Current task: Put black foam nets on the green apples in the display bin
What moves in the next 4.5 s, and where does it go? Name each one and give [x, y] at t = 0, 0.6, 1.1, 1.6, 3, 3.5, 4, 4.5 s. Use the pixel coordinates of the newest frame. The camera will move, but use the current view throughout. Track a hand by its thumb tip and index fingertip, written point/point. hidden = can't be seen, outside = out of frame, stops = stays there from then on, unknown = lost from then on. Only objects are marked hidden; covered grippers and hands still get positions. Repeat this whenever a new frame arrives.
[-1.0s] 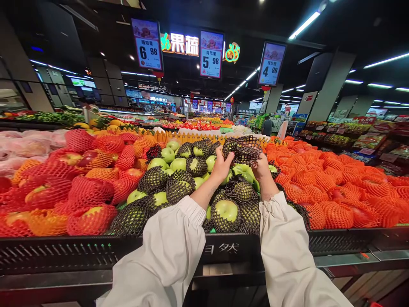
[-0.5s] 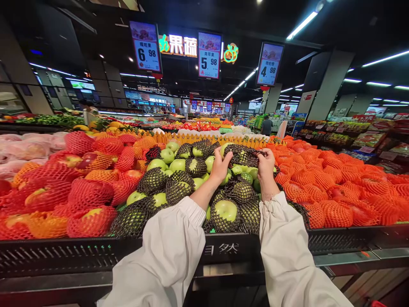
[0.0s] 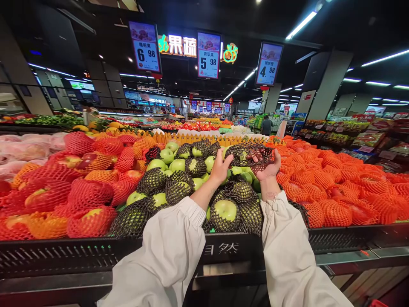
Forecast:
green apple: [235, 156] [241, 161] [231, 156] [237, 160] [252, 156] [256, 160] stops
black foam net: [247, 156] [238, 160] [229, 155] [233, 160] [249, 156] [256, 159] stops
left hand: [232, 154]/[229, 151] [235, 159]/[236, 157] [226, 151]/[219, 146] [231, 154]/[225, 144] [237, 167]/[243, 156] [240, 176]/[240, 179] stops
right hand: [276, 148]/[264, 155] [242, 156]/[247, 152] [236, 169]/[235, 149] [231, 176]/[235, 149] [242, 159]/[250, 149] [254, 190]/[247, 179] [251, 184]/[246, 170] [239, 180]/[246, 174]

